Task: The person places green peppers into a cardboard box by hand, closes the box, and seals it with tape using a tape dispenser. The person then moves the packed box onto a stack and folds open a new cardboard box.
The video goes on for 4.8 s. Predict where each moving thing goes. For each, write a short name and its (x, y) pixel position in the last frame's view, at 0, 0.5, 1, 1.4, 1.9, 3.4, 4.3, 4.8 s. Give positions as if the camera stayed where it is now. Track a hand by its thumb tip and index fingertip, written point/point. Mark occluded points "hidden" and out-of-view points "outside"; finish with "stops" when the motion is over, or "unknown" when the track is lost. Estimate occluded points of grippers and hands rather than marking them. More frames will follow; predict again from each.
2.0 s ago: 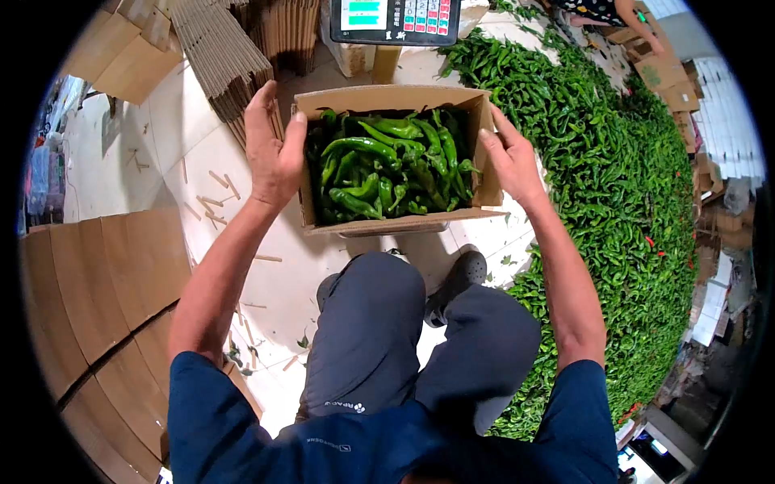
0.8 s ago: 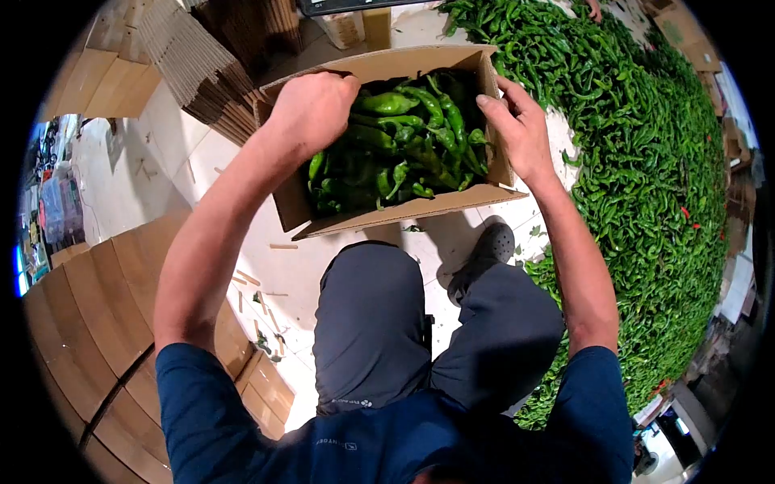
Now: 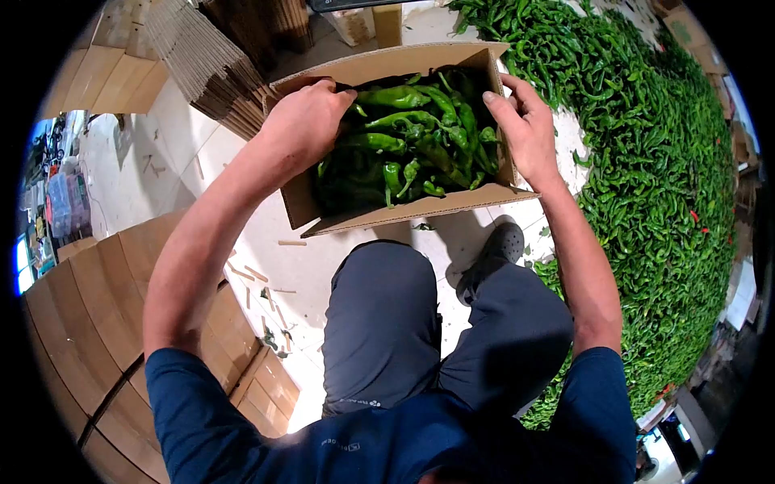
cardboard box of green peppers: (397, 139) (410, 144) (405, 158) (411, 148) (417, 163) (405, 151) stops
left hand: (333, 120)/(343, 97) (395, 168)/(393, 72) (432, 160)/(429, 99) (427, 159)/(428, 111) (402, 194)/(428, 127) (420, 81)/(433, 75) (435, 139)/(431, 83) (430, 85)/(407, 76)
right hand: (490, 97)/(496, 79) (487, 86)/(486, 68) (453, 114)/(453, 100) (455, 119)/(457, 108) (443, 132)/(434, 83) (428, 153)/(451, 121) (451, 86)/(481, 66) (444, 87)/(456, 63)

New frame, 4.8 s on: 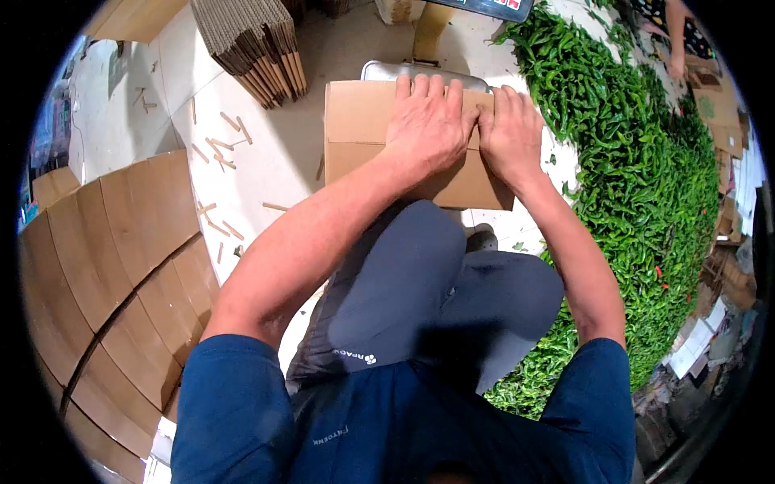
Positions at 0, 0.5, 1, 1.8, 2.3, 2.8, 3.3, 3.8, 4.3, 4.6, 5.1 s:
yellow tape dispenser: (534, 152) (534, 152) (534, 152) (588, 160) (493, 146) (478, 132) (463, 139) (414, 139) (417, 142) (413, 142) (405, 144)
left hand: (473, 111)/(452, 91) (449, 109)/(448, 95) (473, 117)/(454, 88) (454, 110)/(454, 89) (445, 109)/(450, 93) (407, 118)/(420, 142) (193, 151)/(206, 151) (321, 137)/(333, 139) (315, 133)/(318, 96) (288, 131)/(311, 85) (357, 177)/(349, 100)
right hand: (481, 111)/(499, 91) (456, 113)/(458, 89) (560, 136)/(570, 132) (539, 172)/(563, 132) (481, 170)/(505, 129) (476, 166)/(492, 127) (473, 163)/(481, 116) (445, 157)/(449, 122) (450, 154)/(445, 125) (449, 156)/(444, 121) (451, 160)/(441, 118)

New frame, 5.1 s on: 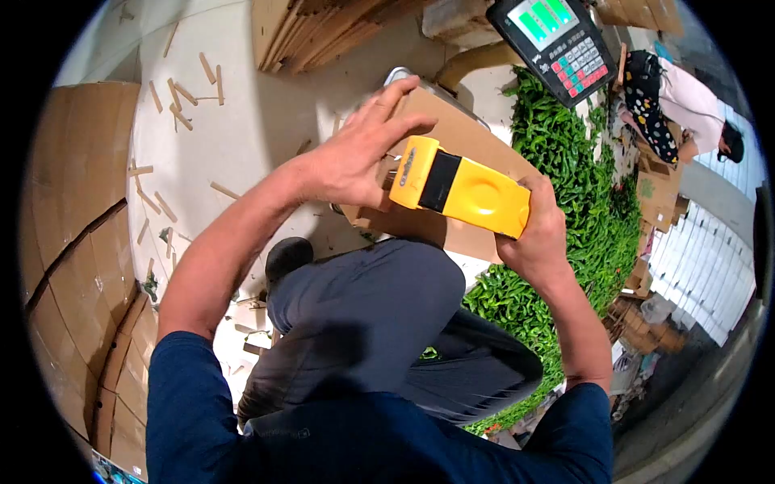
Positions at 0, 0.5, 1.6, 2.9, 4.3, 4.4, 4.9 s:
cardboard box of green peppers: (430, 169) (435, 178) (411, 159) (411, 149) (420, 148) (423, 152) (413, 159)
yellow tape dispenser: (458, 186) (527, 223) (496, 214) (552, 218) (502, 210) (491, 203) (439, 290)
left hand: (399, 204)/(428, 118) (442, 218)/(484, 137) (524, 243)/(551, 206) (451, 127)/(458, 81) (516, 107)/(496, 81) (522, 117)/(500, 90) (518, 120)/(494, 92)
right hand: (498, 217)/(516, 183) (550, 244)/(564, 225) (492, 222)/(501, 205) (552, 223)/(551, 212) (502, 226)/(510, 196) (494, 219)/(497, 186) (447, 302)/(448, 267)

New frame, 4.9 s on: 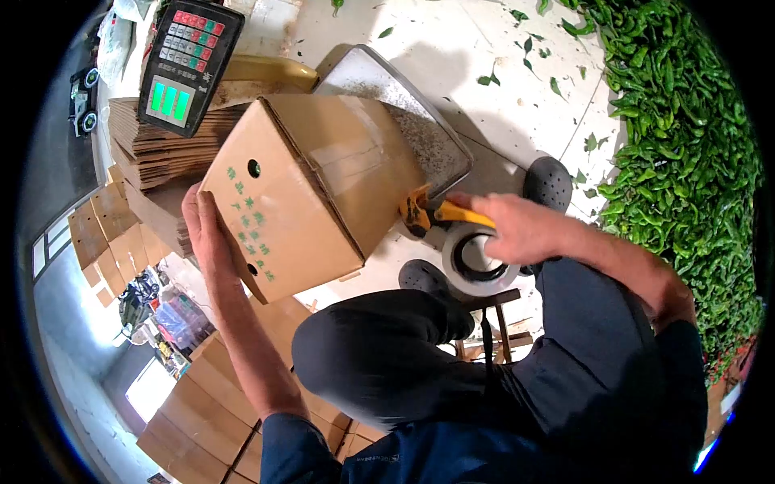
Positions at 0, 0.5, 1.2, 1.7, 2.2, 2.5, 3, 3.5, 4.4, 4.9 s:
cardboard box of green peppers: (309, 194) (316, 186) (325, 195) (316, 196) (317, 199) (324, 198) (342, 190) (306, 179) (321, 201) (325, 196)
yellow tape dispenser: (463, 240) (401, 101) (469, 188) (464, 162) (467, 158) (466, 158) (474, 249) (419, 137) (462, 210) (448, 210)
left hand: (200, 194)/(208, 183) (238, 244)/(254, 224) (287, 288)/(314, 259) (228, 174)/(225, 158) (290, 229)/(293, 223) (166, 198)/(181, 181) (235, 157)/(228, 144) (235, 237)/(245, 232) (262, 251)/(279, 226) (273, 249)/(283, 221)
right hand: (492, 242)/(459, 199) (424, 104)/(373, 79) (483, 213)/(481, 144) (480, 182)/(469, 115) (489, 180)/(469, 110) (490, 179)/(470, 111) (499, 258)/(468, 199) (431, 141)/(415, 121) (476, 234)/(464, 167) (463, 232)/(460, 168)

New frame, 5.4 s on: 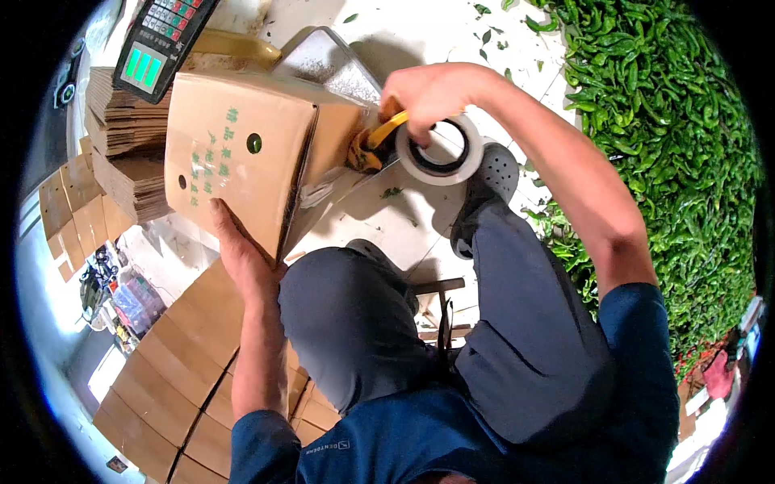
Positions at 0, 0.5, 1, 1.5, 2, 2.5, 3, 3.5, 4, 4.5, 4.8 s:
cardboard box of green peppers: (260, 160) (263, 146) (255, 147) (269, 155) (271, 246) (298, 470) outside (305, 459) (309, 457) (306, 457) (300, 460)
yellow tape dispenser: (414, 145) (476, 148) (408, 37) hidden hidden hidden hidden hidden hidden hidden hidden
left hand: (212, 203)/(225, 182) (209, 207)/(227, 189) (219, 206)/(226, 195) (217, 254)/(209, 238) (265, 282)/(276, 260) outside/(304, 475) outside/(338, 483) (327, 474)/(327, 466) (325, 472)/(325, 464) stops
right hand: (431, 144)/(398, 126) (474, 147)/(462, 121) (415, 59)/(417, 44) (297, 72)/(318, 82) (235, 233)/(269, 221) outside/(261, 483) outside (288, 460)/(281, 454) stops

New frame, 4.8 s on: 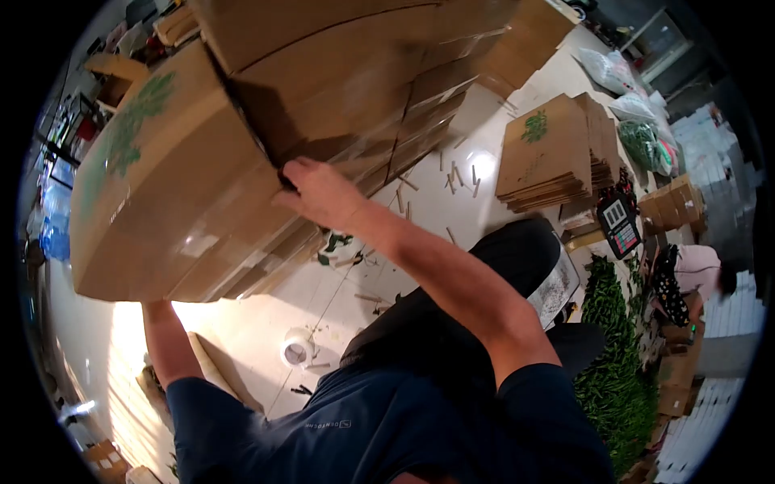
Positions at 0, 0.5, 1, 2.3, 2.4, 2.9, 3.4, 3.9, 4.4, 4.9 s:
cardboard box of green peppers: (172, 175) (176, 164) (414, 198) stops
flattened cardboard box: (530, 145) (530, 145) (530, 145) (530, 145) (530, 145) (530, 145) (541, 136) (478, 223) (508, 179) (567, 270)
left hand: (139, 214)/(144, 213) (134, 224)/(137, 224) (55, 121)/(59, 113) unknown
right hand: (277, 200)/(292, 185) (274, 193)/(290, 183) (464, 208)/(461, 199) (570, 277)/(573, 269) (571, 281)/(574, 273) (585, 300)/(588, 292) (590, 308)/(594, 299) (574, 319)/(579, 311) (584, 320)/(590, 312) (639, 315)/(632, 315)

